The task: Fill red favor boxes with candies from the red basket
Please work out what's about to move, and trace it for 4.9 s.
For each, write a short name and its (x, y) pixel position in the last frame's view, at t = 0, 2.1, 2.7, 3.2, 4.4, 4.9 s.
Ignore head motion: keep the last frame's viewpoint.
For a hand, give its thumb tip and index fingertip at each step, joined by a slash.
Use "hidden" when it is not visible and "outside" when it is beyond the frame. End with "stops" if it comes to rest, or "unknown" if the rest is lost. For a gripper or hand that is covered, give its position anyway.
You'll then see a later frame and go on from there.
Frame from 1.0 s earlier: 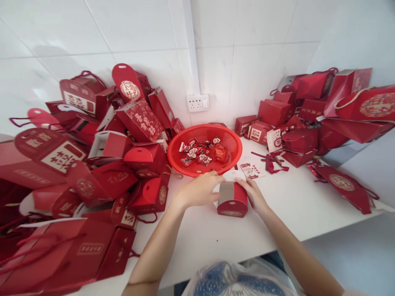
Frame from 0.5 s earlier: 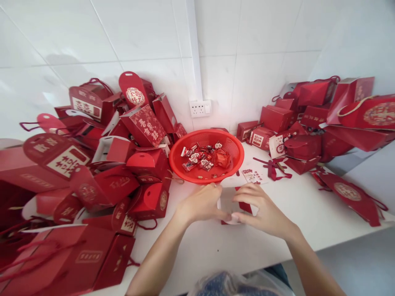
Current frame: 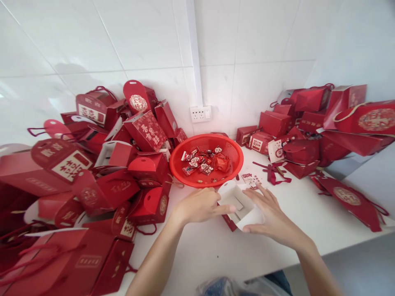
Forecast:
small red favor box with white interior: (238, 208) (216, 211) stops
red pouch with gold print: (222, 163) (221, 162) (222, 161) (221, 160) (217, 154) (213, 149)
left hand: (235, 208)/(217, 213) (213, 183)/(217, 183) (207, 181)/(207, 175) (211, 161)/(215, 159) (213, 155)/(214, 147) (212, 145)/(207, 146)
right hand: (239, 230)/(238, 192) (221, 149)/(219, 148) (219, 154)/(218, 151) (220, 151)/(218, 147) (220, 153)/(220, 147) (220, 151)/(225, 149)

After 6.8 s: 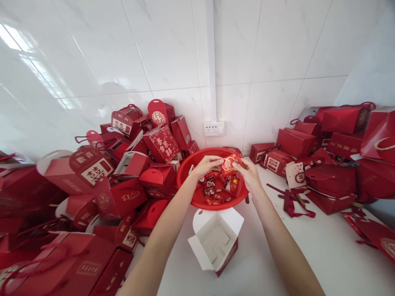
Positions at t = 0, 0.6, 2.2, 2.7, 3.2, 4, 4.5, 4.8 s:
left hand: (227, 161)/(226, 162) (214, 173)/(211, 174) (215, 172)/(213, 169) (211, 170)/(209, 167) (217, 175)/(215, 172) (217, 183)/(221, 181) (219, 183)/(222, 177) unknown

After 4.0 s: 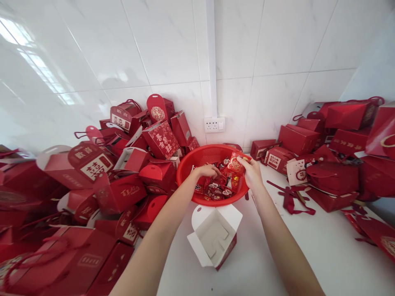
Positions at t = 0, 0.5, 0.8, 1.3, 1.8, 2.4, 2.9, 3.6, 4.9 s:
small dark-wrapped candy: hidden hidden hidden hidden (212, 158) (226, 154) hidden hidden hidden

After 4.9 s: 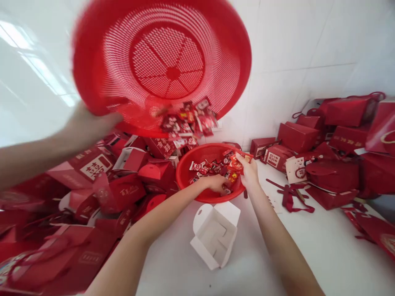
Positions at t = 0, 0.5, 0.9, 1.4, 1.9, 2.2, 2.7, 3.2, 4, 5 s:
small red favor box with white interior: (216, 235) (216, 235) (216, 235) (216, 238) (213, 242) (214, 244) (215, 238) (214, 239) (217, 244) (217, 244)
red pouch with gold print: (238, 163) (241, 161) (241, 163) (234, 188) (218, 211) (211, 209) (218, 204) (214, 240) (215, 249) hidden
red and white wrapped candy: hidden (224, 187) (212, 175) (219, 234) hidden hidden hidden hidden hidden hidden
left hand: (225, 195)/(230, 192) (221, 195)/(230, 192) (222, 180)/(220, 173) (209, 221)/(214, 209) (199, 221)/(207, 212) (201, 221)/(210, 216) (202, 216)/(210, 209) (205, 217)/(212, 208) (196, 233)/(206, 213) (216, 246)/(215, 228)
right hand: (235, 153)/(238, 154) (238, 151)/(241, 153) (235, 152)/(237, 152) (224, 192)/(223, 180) (214, 222)/(212, 218) (204, 227)/(211, 217) (209, 194)/(210, 197) (223, 221)/(216, 221) (234, 237)/(234, 212) (224, 234)/(226, 214)

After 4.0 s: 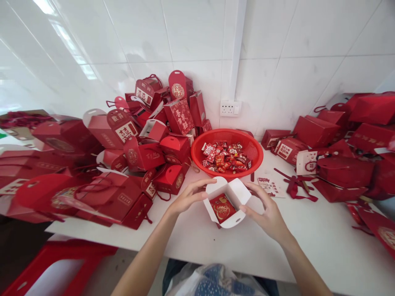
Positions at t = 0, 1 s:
left hand: (209, 194)/(217, 183) (224, 208)/(224, 195)
right hand: (241, 203)/(243, 185) (231, 201)/(234, 186)

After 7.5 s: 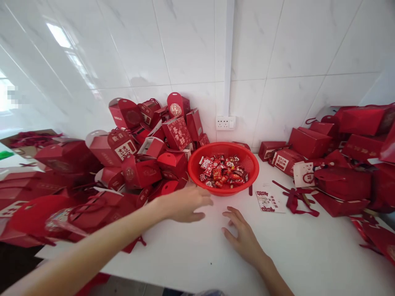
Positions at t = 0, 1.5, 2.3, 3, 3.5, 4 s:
red favor box with gold emblem and cord handle: (343, 183) (343, 183) (330, 172) (270, 212) (225, 227) (224, 231)
left hand: (204, 212)/(213, 205) (233, 214)/(235, 217) (233, 211)/(232, 216) (234, 213)/(233, 213) (207, 208)/(209, 196) (215, 214)/(216, 215)
right hand: (225, 229)/(221, 216) outside (319, 177)/(328, 168) (281, 187)/(280, 188) (231, 201)/(227, 204) (237, 207)/(241, 215)

